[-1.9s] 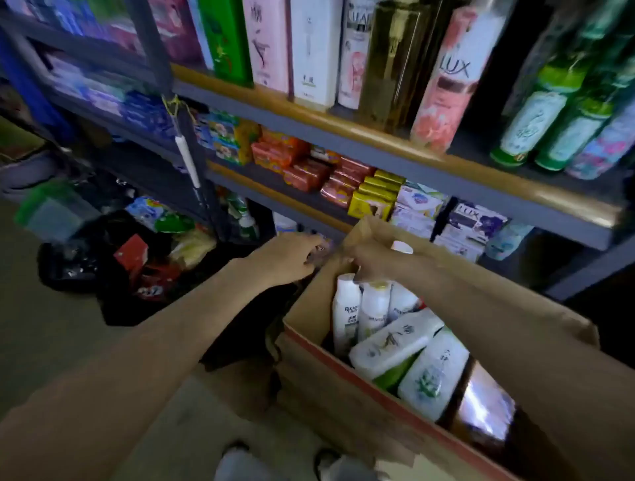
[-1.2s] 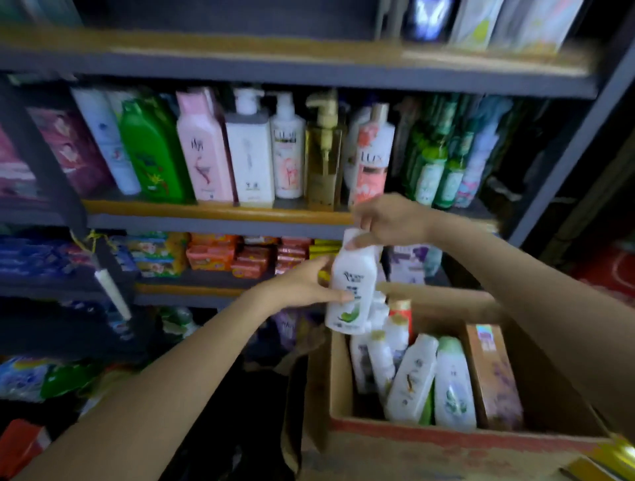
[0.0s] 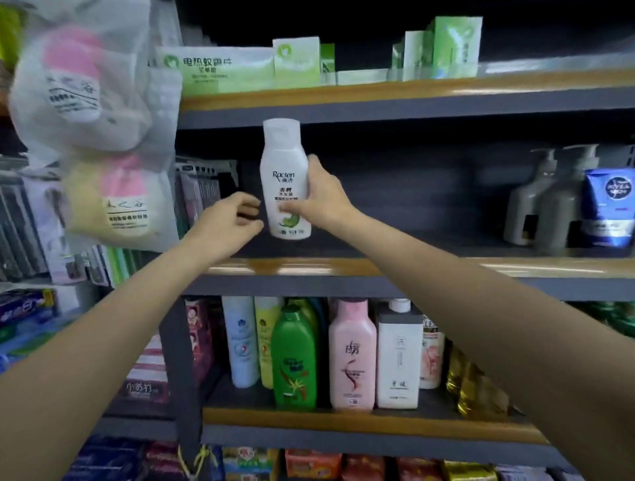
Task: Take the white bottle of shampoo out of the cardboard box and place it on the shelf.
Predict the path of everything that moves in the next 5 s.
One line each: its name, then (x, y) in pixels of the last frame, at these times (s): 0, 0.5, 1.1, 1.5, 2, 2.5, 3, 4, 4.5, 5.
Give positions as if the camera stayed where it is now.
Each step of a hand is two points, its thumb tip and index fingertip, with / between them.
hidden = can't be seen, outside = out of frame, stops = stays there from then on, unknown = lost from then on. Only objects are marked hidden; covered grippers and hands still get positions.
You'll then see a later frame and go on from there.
white Rocien bottle with light green leaf: (285, 181) (258, 204) hidden hidden hidden hidden (263, 208) stops
white Pantene bottle with yellow label: outside outside outside outside outside outside (561, 415) (284, 167) (301, 203) (301, 202)
left hand: (265, 219)/(261, 201) (237, 234)/(247, 222) (505, 373)/(518, 361) outside outside outside (574, 398)/(560, 379) (285, 197)/(284, 173) (273, 217)/(242, 201) (284, 217)/(247, 209)
right hand: (276, 206)/(296, 178) (254, 222)/(270, 204) (519, 314)/(497, 307) outside outside outside (522, 311)/(501, 323) (271, 191)/(297, 165) (282, 210)/(305, 196) (288, 221)/(305, 211)

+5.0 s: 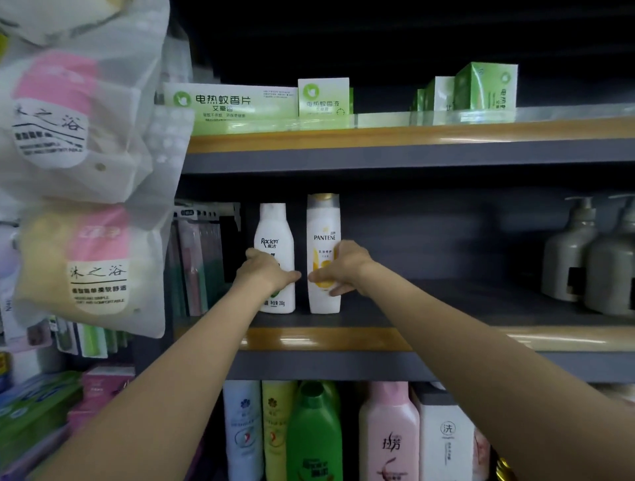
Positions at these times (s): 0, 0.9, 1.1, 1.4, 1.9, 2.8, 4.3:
white Pantene bottle with blue label: outside outside outside outside outside (515, 290) (320, 251)
left hand: (300, 270)/(255, 260) (457, 363)/(453, 319) outside outside outside (571, 331)/(562, 289) (314, 280)/(304, 265)
right hand: (307, 276)/(327, 264) (461, 318)/(453, 303) outside outside outside (534, 363)/(531, 301) (314, 291)/(328, 258)

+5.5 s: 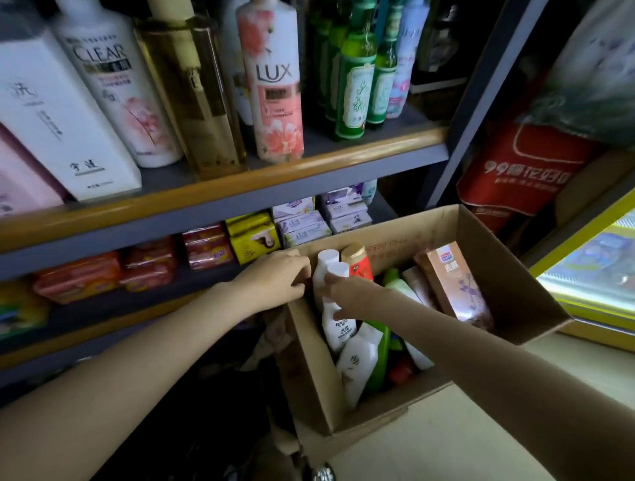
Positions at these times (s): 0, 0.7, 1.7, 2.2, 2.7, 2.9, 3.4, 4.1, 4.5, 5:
white Rocien bottle with dark green graphic: (337, 325) (82, 37) outside outside stops
white Rocien bottle with coconut graphic: (338, 274) (338, 274) (338, 274) (338, 274) (338, 274) (338, 274) (346, 312) hidden hidden hidden
left hand: (305, 280)/(309, 272) (122, 109)/(126, 74) unknown
right hand: (337, 312)/(320, 292) outside outside outside (338, 215)/(331, 212) (359, 271)/(339, 251) (338, 297)/(337, 277) unknown

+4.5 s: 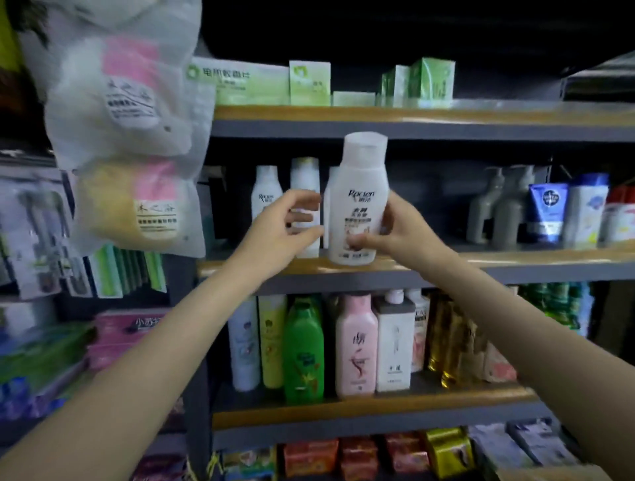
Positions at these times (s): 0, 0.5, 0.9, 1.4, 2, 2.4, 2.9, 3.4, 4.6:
white Rocien bottle with coconut graphic: (358, 200) (347, 206) (346, 210) (347, 210) (383, 206) (368, 211) (341, 209) stops
left hand: (323, 224)/(324, 200) (307, 220)/(312, 212) (329, 230)/(328, 221) (334, 234)/(331, 227) (311, 217)/(320, 213) (306, 219)/(311, 213) (309, 223)/(311, 212) (315, 210)/(322, 200) outside
right hand: (346, 245)/(353, 203) (345, 232)/(345, 212) (354, 235)/(352, 212) (362, 230)/(360, 224) (377, 222)/(382, 212) (362, 226)/(366, 216) (341, 231)/(348, 213) (349, 231)/(357, 209) outside

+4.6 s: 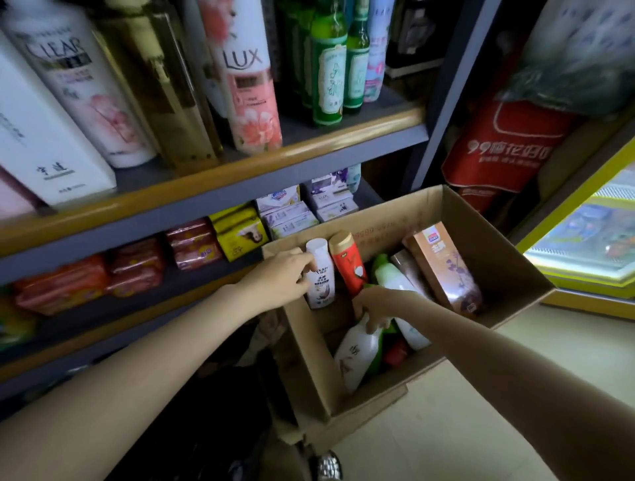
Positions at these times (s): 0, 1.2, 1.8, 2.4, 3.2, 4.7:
white Lafang bottle with gold swirl: (357, 352) hidden hidden hidden outside hidden

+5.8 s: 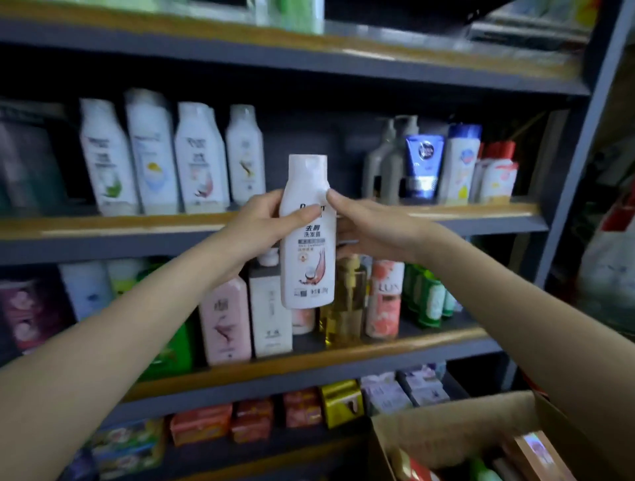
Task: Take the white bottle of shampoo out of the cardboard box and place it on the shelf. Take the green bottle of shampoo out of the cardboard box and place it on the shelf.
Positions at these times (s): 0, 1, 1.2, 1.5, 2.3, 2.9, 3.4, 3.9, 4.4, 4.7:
white Rocien bottle with coconut graphic: (308, 232) (250, 137) (249, 150) (248, 153) (184, 154) hidden hidden hidden (200, 154) (200, 154)
white bottle with pale green cap: outside outside outside outside outside outside outside (470, 441) (386, 156) (381, 120)
left hand: (325, 207)/(322, 200) (171, 161)/(176, 155) (179, 160)/(183, 153) (192, 166)/(199, 162) (174, 187)/(169, 165) (398, 348)/(410, 335) (441, 415)/(447, 404) (447, 438)/(445, 414) (359, 171)/(358, 161) (362, 147)/(359, 120)
right hand: (320, 200)/(301, 227) (251, 175)/(256, 157) (248, 180)/(255, 160) (249, 182)/(259, 161) (186, 184)/(209, 151) (417, 327)/(410, 323) outside/(466, 464) (451, 422)/(435, 398) (359, 185)/(371, 153) (338, 162)/(365, 138)

